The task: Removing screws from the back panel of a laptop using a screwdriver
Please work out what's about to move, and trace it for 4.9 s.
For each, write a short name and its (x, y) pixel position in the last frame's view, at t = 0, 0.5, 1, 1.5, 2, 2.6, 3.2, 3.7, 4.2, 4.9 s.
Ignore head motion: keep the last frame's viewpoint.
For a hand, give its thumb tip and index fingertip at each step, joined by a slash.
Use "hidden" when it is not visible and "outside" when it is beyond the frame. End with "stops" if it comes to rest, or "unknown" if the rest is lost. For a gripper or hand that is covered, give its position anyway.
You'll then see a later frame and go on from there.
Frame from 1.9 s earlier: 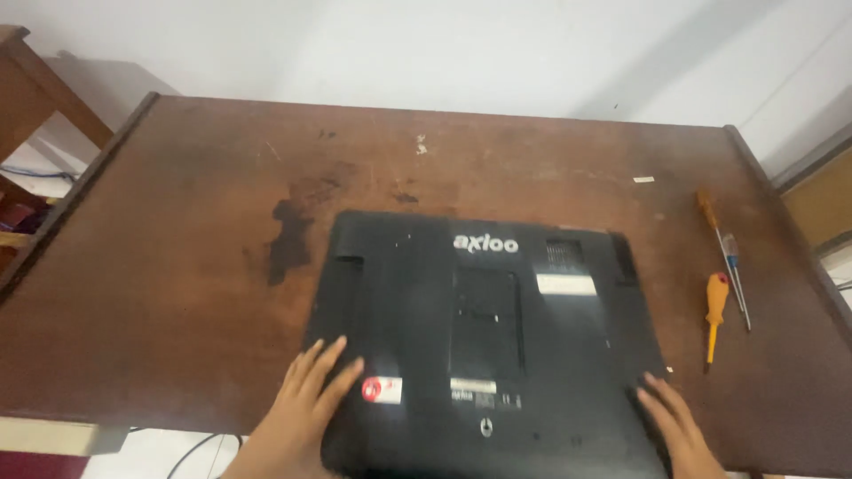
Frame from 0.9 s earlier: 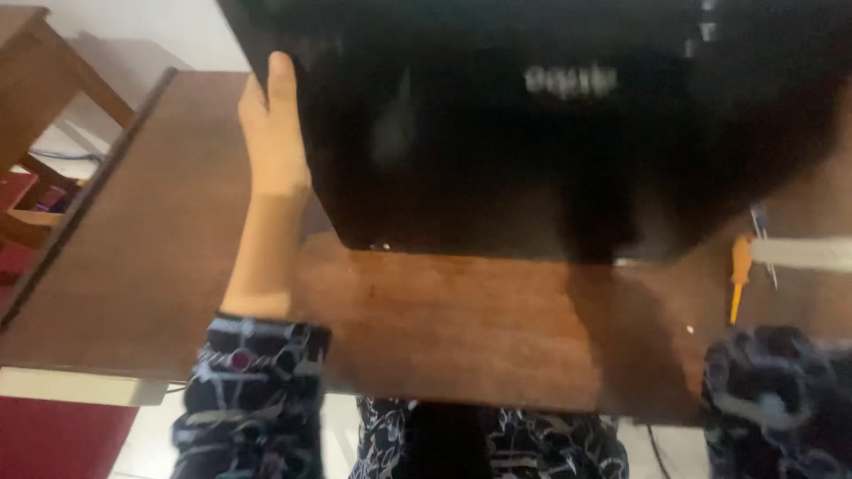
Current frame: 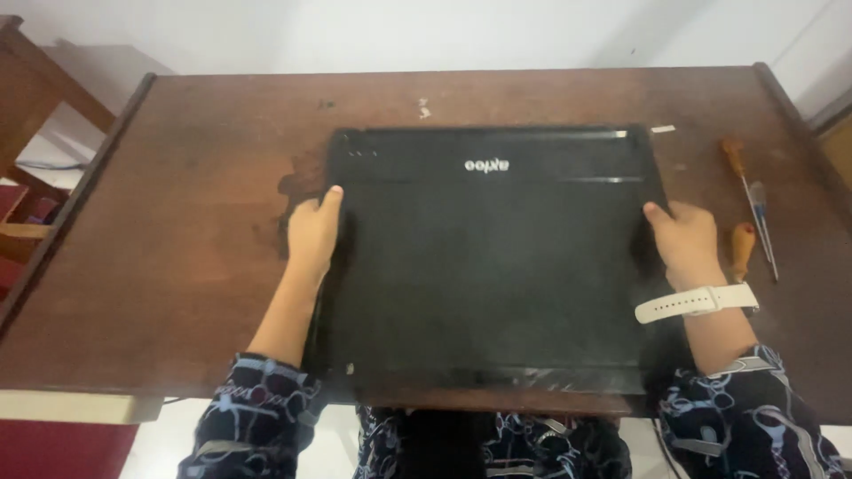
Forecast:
black Axioo computer: (493, 255) (492, 262) (490, 255) (490, 255) (490, 255) (494, 261) (510, 244) (505, 185) (517, 263) (512, 267)
left hand: (335, 190)/(322, 222) (444, 192)/(410, 147) (477, 192)/(455, 155) (476, 191)/(454, 155) (474, 189)/(451, 154) (374, 174)/(332, 152) (295, 141)/(306, 155) (173, 216)/(221, 163) (268, 281)/(300, 237) (369, 334)/(340, 277)
right hand: (648, 204)/(654, 212) (507, 187)/(545, 146) (492, 187)/(525, 154) (491, 187)/(523, 155) (490, 186)/(521, 153) (596, 175)/(643, 164) (723, 132)/(754, 140) unknown

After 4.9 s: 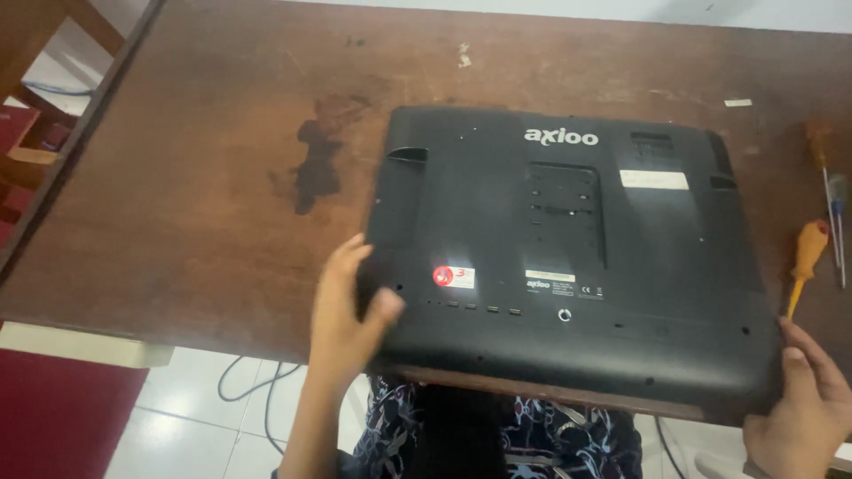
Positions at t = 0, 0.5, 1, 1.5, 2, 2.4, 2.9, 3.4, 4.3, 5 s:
black Axioo computer: (562, 253) (586, 248) (413, 309) stops
yellow screwdriver with red cap: (804, 263) (804, 263) (804, 263) (824, 268) (373, 291) (353, 297) (330, 275) (319, 287) (331, 294) (324, 299)
left hand: (399, 316)/(371, 252) (425, 372)/(424, 250) (425, 361)/(421, 245) (430, 364)/(429, 255) (250, 286)/(287, 244) (248, 283)/(273, 257) (244, 284)/(253, 270) (284, 333)/(266, 274) (309, 344)/(286, 281) (345, 317)/(315, 303)
right hand: (785, 362)/(784, 327) (768, 338)/(768, 315) outside (775, 294)/(781, 271) (363, 322)/(358, 302) (354, 322)/(342, 312) (338, 304)/(328, 308) (340, 298)/(335, 295) (352, 294)/(351, 297) (356, 323)/(346, 308)

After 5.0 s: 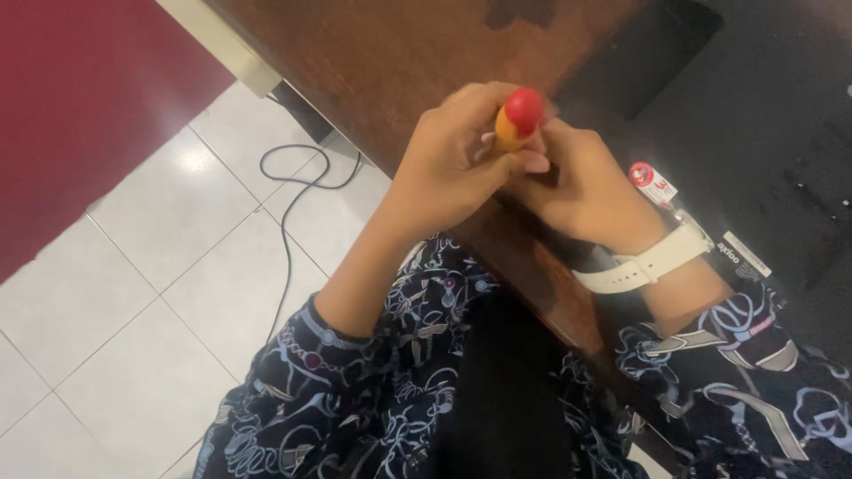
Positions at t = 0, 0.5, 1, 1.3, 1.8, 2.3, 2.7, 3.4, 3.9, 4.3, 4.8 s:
yellow screwdriver with red cap: (513, 128) (524, 114) (527, 115) (528, 123) (509, 151) (527, 157) (546, 137) (522, 141) (527, 133) (535, 148) (510, 150)
left hand: (551, 159)/(535, 119) (524, 148)/(512, 95) (525, 142)/(532, 122) (549, 181)/(529, 117) (545, 181)/(523, 141) (542, 191)/(505, 165) (516, 172)/(522, 155) (519, 170)/(507, 161) (514, 167)/(511, 155) (524, 176)/(508, 161) (529, 183)/(516, 159)
right hand: (510, 181)/(513, 158) (508, 161)/(506, 141) (504, 156)/(516, 164) (517, 167)/(512, 167) (526, 177)/(505, 174) (517, 184)/(519, 182) (515, 172)/(524, 174) (518, 180)/(513, 171) (498, 181)/(500, 169) (516, 177)/(511, 173) (507, 188)/(514, 182)

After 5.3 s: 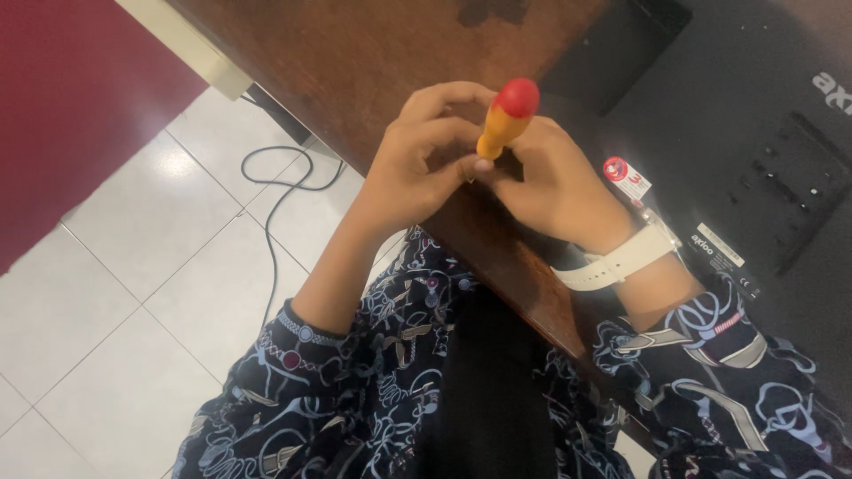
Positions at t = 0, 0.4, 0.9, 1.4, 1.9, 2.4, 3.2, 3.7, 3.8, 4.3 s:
yellow screwdriver with red cap: (499, 130) (509, 135) (516, 141) (528, 115) (529, 137) (531, 149) (627, 82) (622, 94) (616, 98) (621, 101)
left hand: (495, 164)/(487, 154) (498, 169)/(493, 151) (502, 168)/(485, 157) (488, 154)/(484, 141) (428, 141)/(443, 110) (413, 126)/(422, 98) (484, 156)/(476, 133) (488, 154)/(479, 134) (485, 148)/(478, 141) (402, 85)/(416, 72)
right hand: (479, 167)/(487, 170) (491, 170)/(487, 177) (489, 169)/(486, 158) (493, 158)/(502, 169) (483, 167)/(481, 171) (479, 169)/(478, 177) (542, 118)/(540, 116) (528, 123)/(530, 118) (522, 126)/(522, 125) (525, 126)/(524, 124)

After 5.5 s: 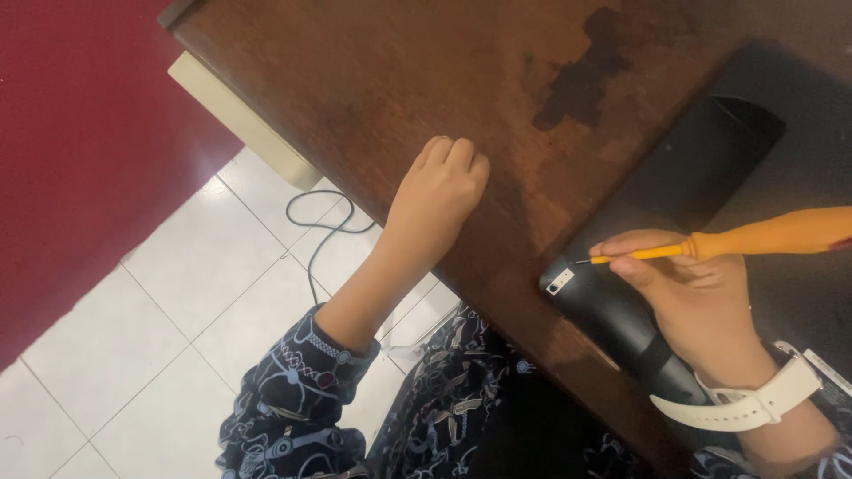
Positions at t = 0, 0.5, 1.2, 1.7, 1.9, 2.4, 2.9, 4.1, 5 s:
yellow screwdriver with red cap: (716, 245) (716, 241) outside (732, 223) (698, 226) (707, 252) (682, 229) (667, 227) (692, 206)
left hand: (431, 185)/(463, 192) (445, 185)/(477, 164) (642, 295)/(652, 237) (607, 368)/(618, 346) (594, 286)/(603, 283) (782, 301)/(831, 239) (681, 270)/(687, 214) (665, 261)/(641, 236) (663, 251)/(656, 233)
right hand: (614, 257)/(612, 255) (617, 258)/(613, 258) (732, 202)/(723, 202) (644, 256)/(640, 259) (618, 250)/(649, 270) (631, 257)/(632, 245) (633, 254)/(644, 255) (633, 246)/(628, 234) (647, 247)/(647, 246)

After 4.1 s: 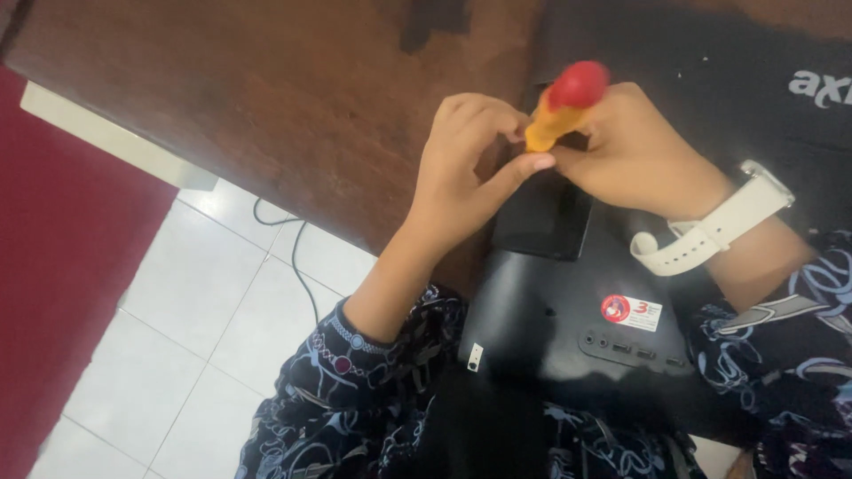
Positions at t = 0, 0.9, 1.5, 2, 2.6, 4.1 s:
yellow screwdriver with red cap: (552, 120) (568, 89) (535, 151) (546, 129) (581, 114) (669, 63)
left hand: (550, 158)/(523, 138) (539, 148)/(528, 130) (555, 172)/(529, 145) (553, 160)/(521, 149) (528, 141)/(535, 132) (344, 125)/(352, 109)
right hand: (532, 152)/(523, 140) (547, 148)/(547, 148) (516, 165)/(530, 162) (525, 167)/(528, 152) (527, 155)/(542, 150) (598, 112)/(586, 128)

